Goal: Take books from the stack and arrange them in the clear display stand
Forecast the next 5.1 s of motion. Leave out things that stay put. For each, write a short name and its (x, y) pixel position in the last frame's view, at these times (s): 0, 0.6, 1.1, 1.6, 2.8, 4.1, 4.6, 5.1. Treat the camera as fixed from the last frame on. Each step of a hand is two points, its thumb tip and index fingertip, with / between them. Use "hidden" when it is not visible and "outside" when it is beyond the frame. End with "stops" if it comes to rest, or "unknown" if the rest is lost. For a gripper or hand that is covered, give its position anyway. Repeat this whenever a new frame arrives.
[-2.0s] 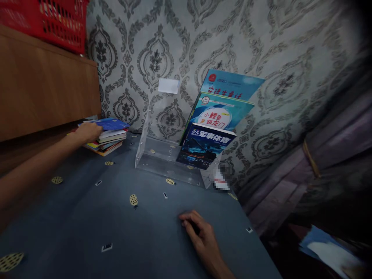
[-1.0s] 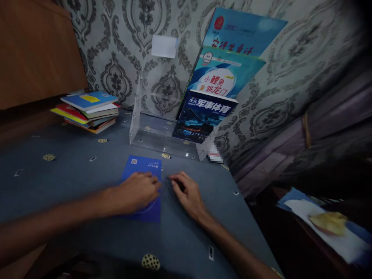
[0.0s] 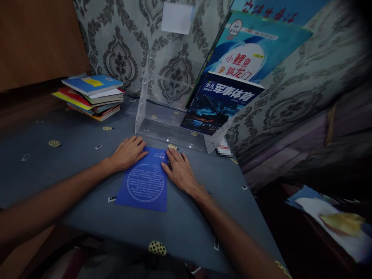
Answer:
dark blue booklet with QR code: (145, 178) (144, 178) (143, 176) (149, 172) (165, 170) (169, 154) (175, 144) (196, 125)
left hand: (147, 153)/(143, 149) (148, 152)/(144, 148) (148, 146)/(140, 146) (146, 139)/(143, 135) (155, 163)/(153, 161) (154, 143)/(147, 148) (155, 142)/(150, 148) (176, 129)/(171, 134)
right hand: (162, 163)/(166, 151) (135, 208)/(141, 174) (137, 210)/(140, 176) (162, 173)/(170, 151) (195, 152)/(194, 150) (182, 158)/(180, 155) (173, 167)/(173, 162) (200, 145)/(203, 137)

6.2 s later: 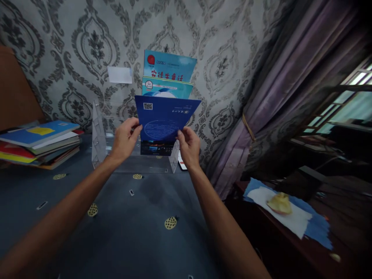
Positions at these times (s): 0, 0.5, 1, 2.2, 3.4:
dark blue booklet with QR code: (163, 120) (163, 130) (161, 135) stops
left hand: (141, 126)/(143, 128) (143, 133)/(144, 134) (141, 137)/(142, 136) (144, 143)/(142, 135) (141, 144)/(142, 137)
right hand: (177, 131)/(175, 131) (176, 137)/(174, 138) (176, 142)/(174, 142) (174, 143)/(172, 140) (171, 145)/(171, 137)

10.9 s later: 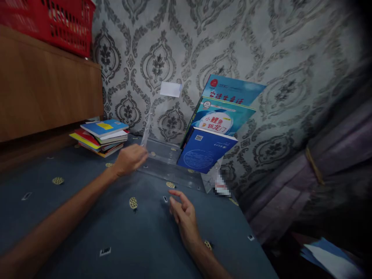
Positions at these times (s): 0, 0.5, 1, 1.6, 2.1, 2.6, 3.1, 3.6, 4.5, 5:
light blue book with yellow patch: (105, 126) (106, 127) (106, 124) (104, 131) (104, 141) (113, 185) (137, 203) (138, 208) (136, 216) (136, 216)
left hand: (148, 155)/(147, 154) (107, 131)/(98, 129) (99, 132)/(100, 133) (99, 140)/(103, 137) (105, 151)/(106, 149) (120, 196)/(126, 189) (160, 233)/(169, 219) (133, 179)/(137, 174) (187, 149)/(187, 145) (187, 146)/(188, 148)
right hand: (170, 194)/(167, 191) (163, 202)/(165, 195) (158, 208)/(158, 204) (158, 209)/(159, 204) (158, 208)/(160, 202) (164, 202)/(159, 201) (165, 202)/(162, 198) (159, 209)/(160, 199) (230, 157)/(234, 152) (222, 152)/(220, 151)

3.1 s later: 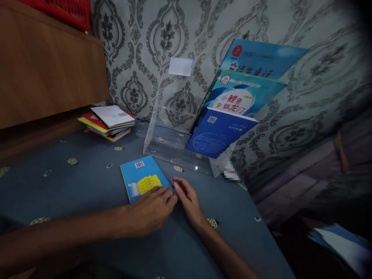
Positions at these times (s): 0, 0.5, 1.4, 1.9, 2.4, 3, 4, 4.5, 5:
light blue book with yellow patch: (146, 183) (148, 188) (146, 194) stops
left hand: (168, 210)/(177, 199) (141, 162)/(145, 158) (198, 132)/(197, 128) (198, 129)/(199, 131) (198, 127)/(196, 131) (198, 126)/(196, 127) (196, 131)/(193, 130) stops
right hand: (174, 183)/(170, 180) (168, 189)/(168, 181) (246, 140)/(251, 135) (237, 135)/(235, 134) (234, 133)/(235, 135) (234, 131)/(231, 129) (233, 136)/(230, 138) stops

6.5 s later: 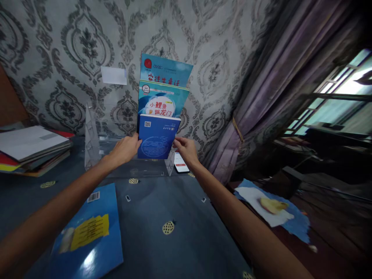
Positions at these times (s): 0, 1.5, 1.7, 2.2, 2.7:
light blue book with yellow patch: (89, 232) (92, 232) (92, 232) (90, 237) (96, 239)
left hand: (141, 141)/(138, 141) (76, 193)/(81, 193) (76, 193)/(81, 193) (107, 183)/(105, 182) (134, 188)/(138, 185)
right hand: (173, 140)/(170, 139) (100, 203)/(98, 191) (108, 202)/(107, 188) (120, 219)/(123, 207) (122, 236)/(118, 232)

